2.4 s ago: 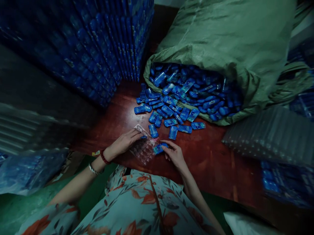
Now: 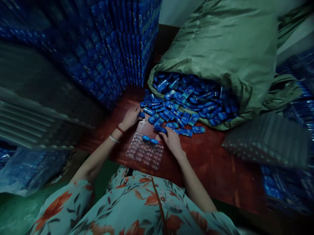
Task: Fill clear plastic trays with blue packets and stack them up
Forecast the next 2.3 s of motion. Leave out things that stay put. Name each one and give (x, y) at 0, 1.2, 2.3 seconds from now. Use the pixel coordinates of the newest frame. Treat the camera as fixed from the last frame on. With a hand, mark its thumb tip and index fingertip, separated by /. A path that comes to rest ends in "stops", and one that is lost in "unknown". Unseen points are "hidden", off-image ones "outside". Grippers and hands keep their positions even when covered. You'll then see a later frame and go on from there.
blue packet: (141, 116) hidden (147, 140)
blue packet: (160, 130) (155, 144) (156, 143)
left hand: (141, 117)/(140, 112) (143, 145)/(150, 141) (152, 120)/(150, 117)
right hand: (162, 132)/(162, 129) (158, 147)/(153, 144) (175, 133)/(179, 127)

